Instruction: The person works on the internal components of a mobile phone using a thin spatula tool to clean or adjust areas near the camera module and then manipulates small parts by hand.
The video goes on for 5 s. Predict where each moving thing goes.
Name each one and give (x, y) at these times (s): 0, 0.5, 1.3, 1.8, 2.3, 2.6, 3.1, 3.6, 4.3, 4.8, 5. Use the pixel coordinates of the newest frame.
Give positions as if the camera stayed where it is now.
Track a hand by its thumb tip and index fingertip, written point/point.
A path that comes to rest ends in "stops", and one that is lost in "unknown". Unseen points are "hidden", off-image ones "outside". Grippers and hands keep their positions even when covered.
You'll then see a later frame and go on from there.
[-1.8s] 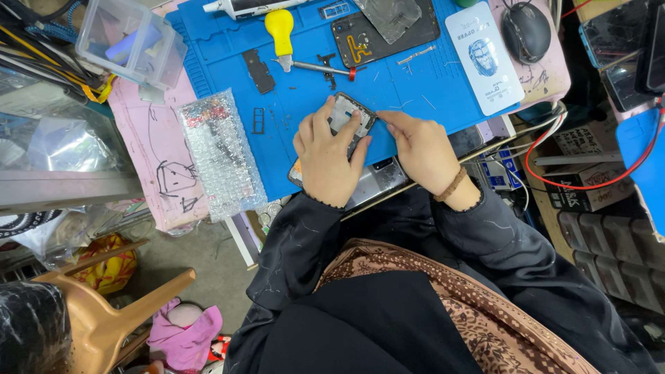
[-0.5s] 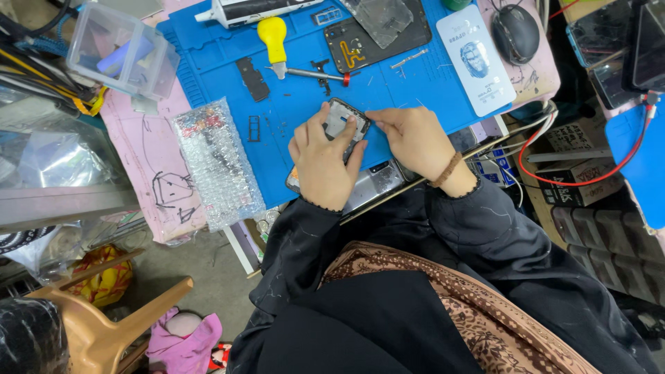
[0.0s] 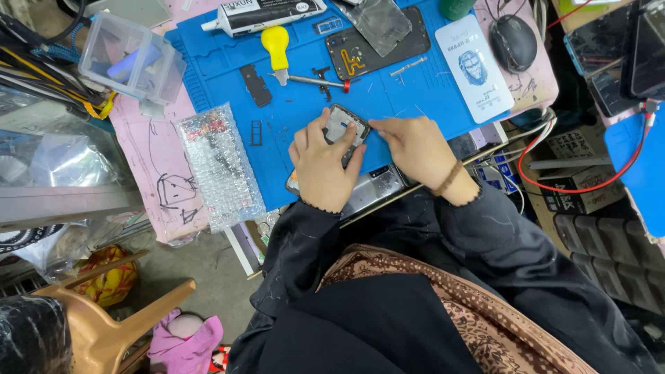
right hand: (379, 127)/(368, 118) (377, 131)/(363, 116) (370, 121)/(360, 115) (357, 115)/(345, 107) (355, 112)/(342, 106) (357, 122)/(343, 103) (355, 124)/(345, 101) (360, 114)/(345, 101) (360, 118)/(350, 108) (354, 115)/(345, 104) (353, 115)/(346, 109)

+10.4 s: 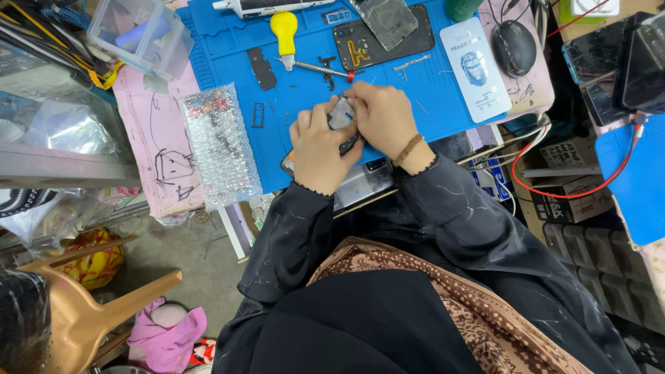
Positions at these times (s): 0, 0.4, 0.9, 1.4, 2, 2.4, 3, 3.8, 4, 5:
right hand: (353, 97)/(348, 96) (355, 100)/(349, 99) (351, 101)/(348, 99) (366, 98)/(360, 95) (363, 99)/(357, 96) (363, 100)/(356, 96) (363, 96)/(358, 92) (365, 98)/(352, 95) (365, 101)/(355, 97) (367, 108)/(358, 98)

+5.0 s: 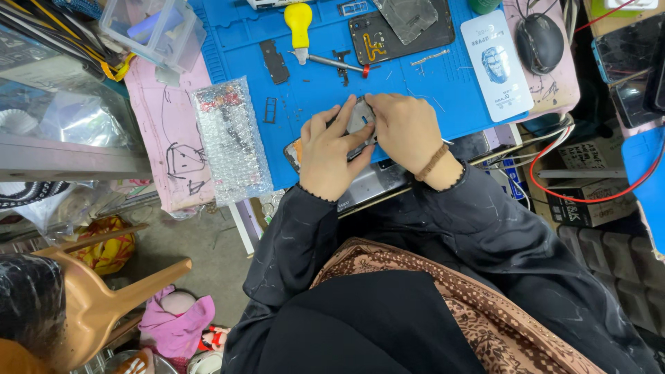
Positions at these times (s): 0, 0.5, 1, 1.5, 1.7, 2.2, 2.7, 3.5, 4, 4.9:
thin metal spatula tool: hidden (367, 97) (366, 97) (360, 98) (366, 99) (363, 101) (360, 102) (366, 103) (354, 108) (360, 103)

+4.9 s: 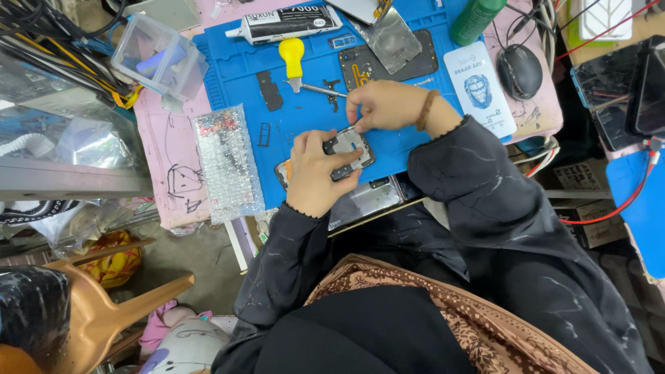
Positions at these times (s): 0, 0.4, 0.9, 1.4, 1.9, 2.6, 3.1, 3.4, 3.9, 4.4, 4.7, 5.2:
thin metal spatula tool: (350, 128) (379, 110) (366, 126) hidden hidden hidden hidden (357, 122) (355, 122) (367, 110) (358, 122) (363, 123)
left hand: (357, 176)/(360, 154) (358, 176)/(359, 156) (358, 175)/(353, 141) (359, 170)/(356, 142) stops
right hand: (359, 134)/(356, 124) (387, 119)/(378, 111) (373, 133)/(366, 123) (370, 132)/(364, 126) (367, 131)/(363, 127) (362, 128)/(362, 128) (361, 127)/(358, 117) (364, 125)/(358, 122) (365, 125)/(358, 122) (368, 115)/(362, 106) (366, 126)/(359, 119) (372, 126)/(360, 119)

